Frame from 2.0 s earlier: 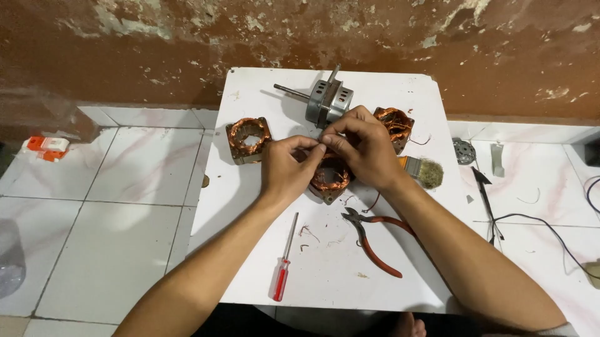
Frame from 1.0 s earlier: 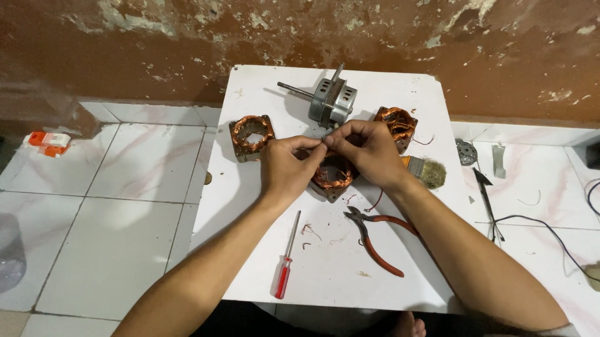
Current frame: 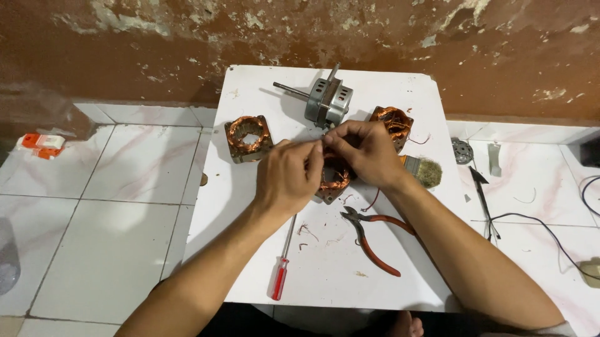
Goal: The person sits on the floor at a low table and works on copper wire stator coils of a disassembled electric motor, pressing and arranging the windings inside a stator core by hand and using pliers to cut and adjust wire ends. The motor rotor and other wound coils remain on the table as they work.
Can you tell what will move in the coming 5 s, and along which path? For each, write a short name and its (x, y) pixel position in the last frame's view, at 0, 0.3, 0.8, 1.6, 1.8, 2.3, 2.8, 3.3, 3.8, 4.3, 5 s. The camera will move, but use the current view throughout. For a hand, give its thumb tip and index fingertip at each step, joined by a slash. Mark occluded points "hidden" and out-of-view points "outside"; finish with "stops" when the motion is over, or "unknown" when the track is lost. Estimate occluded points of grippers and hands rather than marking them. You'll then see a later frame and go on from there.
left hand: (320, 149)/(317, 163) (316, 142)/(321, 135) (313, 137)/(315, 140) (316, 146)/(319, 143) (315, 149)/(317, 143) (314, 146)/(318, 143) (316, 145)/(317, 139) (317, 144)/(316, 141) (319, 144)/(320, 141) (314, 142)/(325, 135) (319, 145)/(321, 132)

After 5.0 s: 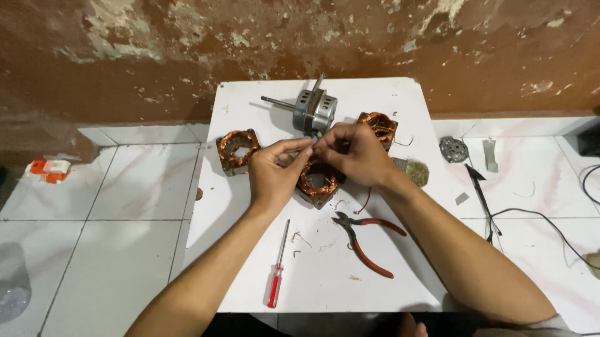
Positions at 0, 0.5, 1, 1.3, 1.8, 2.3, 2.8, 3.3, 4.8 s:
left hand: (309, 153)/(310, 140) (304, 152)/(302, 139) (305, 152)/(309, 151) (305, 151)/(309, 149) (304, 154)/(308, 149) (305, 158)/(306, 149) (308, 157)/(308, 154) (305, 158)/(311, 149) (306, 153)/(310, 149)
right hand: (316, 157)/(318, 155) (319, 157)/(319, 153) (318, 149)/(310, 145) (314, 150)/(313, 150) (315, 153)/(317, 151) (315, 156)/(314, 151) stops

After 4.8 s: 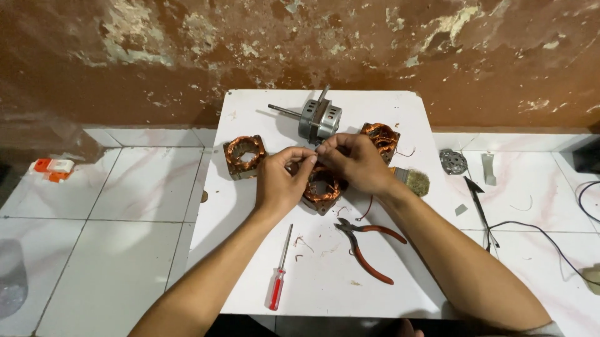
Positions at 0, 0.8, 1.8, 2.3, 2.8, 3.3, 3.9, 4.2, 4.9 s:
right hand: (321, 153)/(318, 159) (322, 156)/(318, 155) (327, 159)/(324, 154) (324, 158)/(321, 156) (328, 157)/(323, 155) (329, 155)/(321, 158) (331, 156)/(320, 153) (330, 156)/(323, 156) (324, 156)/(329, 165)

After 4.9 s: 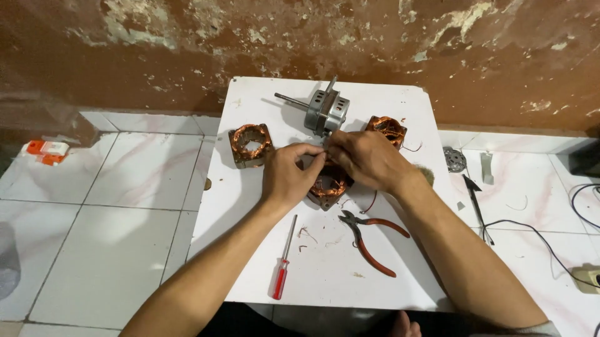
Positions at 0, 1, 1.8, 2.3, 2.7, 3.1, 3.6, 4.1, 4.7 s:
left hand: (323, 156)/(325, 152) (324, 158)/(327, 156) (321, 158)/(325, 156) (332, 178)/(323, 158) (331, 177)/(327, 160) (328, 176)/(325, 163) stops
right hand: (330, 148)/(334, 157) (332, 150)/(330, 150) (334, 154)/(329, 151) (335, 152)/(330, 150) (336, 148)/(338, 154) (339, 149)/(343, 147) (336, 158)/(332, 155) (336, 163)/(333, 155) (332, 156)/(333, 155)

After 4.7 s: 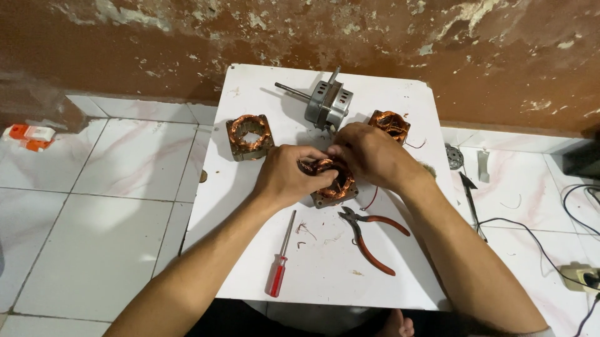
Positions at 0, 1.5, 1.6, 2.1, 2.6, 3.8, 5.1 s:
square stator core with copper windings: (331, 181) (333, 176) (333, 175) (331, 175) (328, 168) (327, 160) (324, 167)
left hand: (333, 174)/(327, 160) (339, 167)/(329, 152) (339, 166)/(330, 152) (344, 159)/(326, 140) (335, 190)/(323, 134) (330, 185)/(314, 129) (339, 190)/(323, 136)
right hand: (336, 150)/(336, 150) (339, 143)/(339, 146) (339, 144)/(339, 145) (353, 133)/(346, 132) (350, 158)/(347, 151) (352, 153)/(353, 144) (349, 142)/(353, 140)

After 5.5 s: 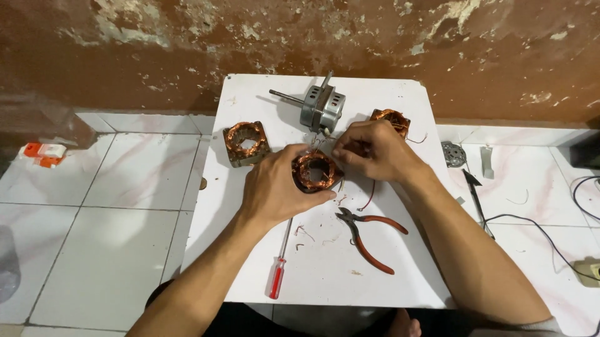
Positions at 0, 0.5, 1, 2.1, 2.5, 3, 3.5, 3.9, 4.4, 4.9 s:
square stator core with copper windings: (316, 173) (317, 172) (316, 169) (321, 176) (325, 177) (323, 177) (321, 176) (328, 175) (324, 176) (331, 175)
left hand: (331, 193)/(307, 149) (323, 191)/(320, 148) (319, 185)/(312, 150) (311, 181)/(326, 151) (310, 177)/(333, 154) (310, 180)/(326, 157) (311, 183)/(320, 155) (317, 181)/(328, 160) (308, 176)/(319, 168) (320, 176)/(326, 176)
right hand: (338, 156)/(340, 155) (342, 157)/(339, 156) (339, 161)/(337, 159) (328, 168)/(326, 161) (323, 168)/(331, 162) (321, 170)/(329, 166) (324, 170)/(323, 162) (322, 170)/(324, 160) (327, 174)/(323, 158) (334, 178)/(335, 173)

